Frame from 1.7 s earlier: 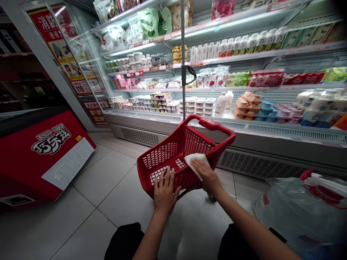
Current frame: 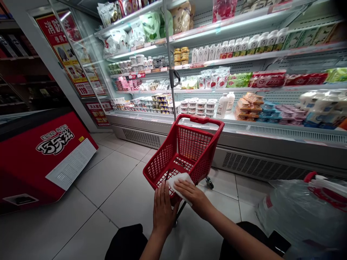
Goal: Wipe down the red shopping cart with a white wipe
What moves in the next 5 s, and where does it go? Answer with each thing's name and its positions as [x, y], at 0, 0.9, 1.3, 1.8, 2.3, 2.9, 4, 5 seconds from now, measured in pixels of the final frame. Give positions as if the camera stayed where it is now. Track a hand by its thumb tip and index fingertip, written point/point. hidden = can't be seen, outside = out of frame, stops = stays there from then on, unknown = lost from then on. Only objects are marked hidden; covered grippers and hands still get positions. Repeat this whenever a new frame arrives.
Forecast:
small red shopping cart: [182, 159] [185, 157] [187, 157] [188, 157] [187, 155] [187, 155] [198, 162] [200, 163]
white wipe: [180, 183] [193, 184] [210, 174] [195, 187] [204, 181] [220, 177] [199, 171] [200, 168]
left hand: [177, 200]/[167, 185] [184, 190]/[179, 174] [180, 190]/[178, 175] [184, 197]/[189, 181] [192, 197]/[194, 179] [189, 179]/[196, 165] [189, 180]/[197, 164] [179, 178]/[187, 159]
right hand: [187, 194]/[174, 186] [206, 199]/[189, 187] [223, 195]/[208, 176] [208, 204]/[191, 186] [213, 201]/[201, 181] [229, 201]/[217, 179] [209, 184]/[199, 166] [207, 180]/[201, 165]

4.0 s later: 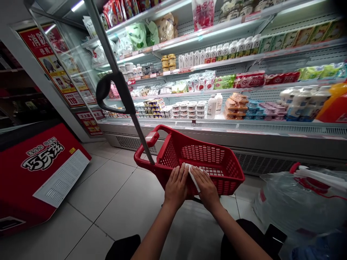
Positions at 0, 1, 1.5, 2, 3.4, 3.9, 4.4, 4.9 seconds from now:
small red shopping cart: [190, 165] [192, 166] [193, 164] [191, 164] [180, 160] [169, 161] [161, 163] [158, 171]
white wipe: [192, 174] [192, 171] [177, 174] [214, 172] [215, 184] [200, 176] [199, 172] [174, 202]
left hand: [183, 184]/[188, 167] [172, 183]/[178, 163] [180, 181]/[185, 165] [180, 183]/[183, 167] [179, 176]/[174, 163] [187, 188]/[178, 173] [178, 190]/[166, 174] [164, 192]/[151, 180]
right hand: [202, 186]/[191, 169] [200, 182]/[193, 168] [180, 180]/[175, 166] [216, 180]/[212, 166] [224, 198]/[210, 179] [215, 190]/[197, 180] [206, 181]/[194, 174] [187, 212]/[171, 211]

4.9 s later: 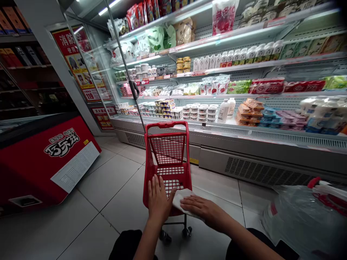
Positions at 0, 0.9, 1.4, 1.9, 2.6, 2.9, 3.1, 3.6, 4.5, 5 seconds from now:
small red shopping cart: [168, 168] [173, 168] [175, 166] [177, 164] [185, 164] [189, 163] [189, 163] [188, 164] stops
white wipe: [183, 199] [178, 192] [176, 181] [198, 156] [198, 163] [220, 153] [221, 153] [228, 149] [194, 167] [204, 161]
left hand: [173, 189]/[160, 175] [182, 209]/[170, 186] [171, 189]/[160, 174] [177, 188]/[173, 172] [185, 183]/[184, 167] [189, 186]/[189, 170] [191, 186]/[190, 170] stops
right hand: [195, 211]/[180, 207] [189, 197]/[177, 196] [185, 191]/[172, 185] [204, 167]/[195, 159] [207, 175]/[195, 166] [234, 165]/[218, 153] [234, 169]/[218, 155] [241, 166]/[225, 150] [202, 178]/[191, 168] [211, 174]/[200, 163]

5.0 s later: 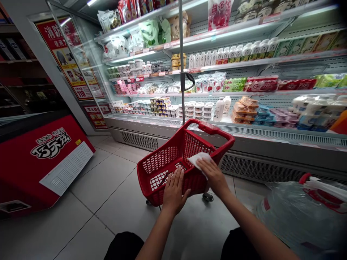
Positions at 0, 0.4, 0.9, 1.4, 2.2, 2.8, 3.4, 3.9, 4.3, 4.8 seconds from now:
small red shopping cart: [181, 165] [180, 165] [179, 164] [180, 162] [180, 161] [182, 161] [184, 161] [184, 159] [182, 160] [180, 158]
white wipe: [199, 160] [202, 156] [194, 164] [208, 151] [197, 158] [200, 156] [186, 175] [191, 174] [195, 178] [192, 179]
left hand: [188, 188]/[184, 171] [187, 189]/[183, 171] [188, 188]/[183, 170] [169, 188]/[168, 173] [170, 190]/[163, 174] [173, 190]/[166, 175] [180, 196]/[172, 174] [181, 192]/[175, 173] [176, 191]/[174, 173] [177, 188]/[175, 173]
right hand: [207, 174]/[196, 162] [211, 164]/[203, 151] [197, 177]/[189, 165] [214, 164]/[204, 152] [202, 173]/[191, 160] [207, 169]/[196, 158] [200, 187]/[183, 176] [199, 190]/[185, 176] [212, 195]/[193, 182] [202, 201]/[186, 182]

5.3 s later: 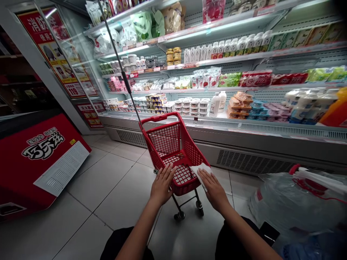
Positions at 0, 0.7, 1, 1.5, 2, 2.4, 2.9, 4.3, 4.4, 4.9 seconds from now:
small red shopping cart: [175, 155] [174, 154] [176, 154] [179, 155] [180, 156] [181, 158] [183, 159] [178, 159] stops
white wipe: [201, 172] [204, 174] [195, 173] [214, 175] [200, 168] [207, 164] [194, 165] [186, 167] [203, 166] [180, 167]
left hand: [172, 187]/[177, 169] [171, 179]/[175, 162] [180, 182]/[183, 164] [171, 173]/[175, 156] [177, 175]/[182, 159] [171, 173]/[175, 157] [172, 174]/[175, 157] [171, 179]/[175, 161] stops
right hand: [213, 189]/[200, 172] [216, 195]/[203, 175] [203, 189]/[194, 171] [221, 197]/[212, 176] [208, 183]/[199, 166] [208, 175]/[204, 161] [198, 177]/[191, 163] [195, 177]/[185, 163] [208, 176]/[199, 162] [186, 178]/[175, 164]

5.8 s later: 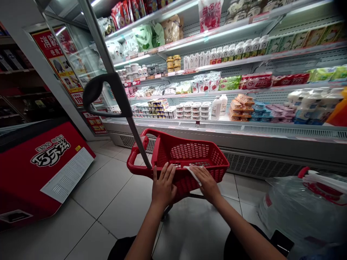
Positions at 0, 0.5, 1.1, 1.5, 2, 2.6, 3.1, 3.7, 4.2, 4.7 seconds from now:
small red shopping cart: [180, 164] [179, 161] [173, 160] [169, 162] stops
white wipe: [192, 172] [204, 170] [212, 173] [195, 183] [202, 167] [196, 176] [191, 182] [181, 165] [172, 191] [179, 169]
left hand: [173, 183]/[177, 167] [177, 180]/[177, 162] [173, 181]/[176, 164] [173, 181]/[171, 166] [181, 184]/[173, 171] [177, 183]/[172, 169] [164, 182]/[160, 169] [179, 199]/[171, 181] [173, 194]/[163, 178] [172, 197]/[163, 180]
right hand: [201, 182]/[190, 167] [209, 181]/[198, 166] [218, 182]/[207, 170] [209, 203]/[193, 186] [215, 179]/[200, 169] [208, 184]/[193, 177] [205, 196]/[189, 188] [192, 173]/[179, 168] [176, 202]/[165, 200] [185, 176]/[176, 173]

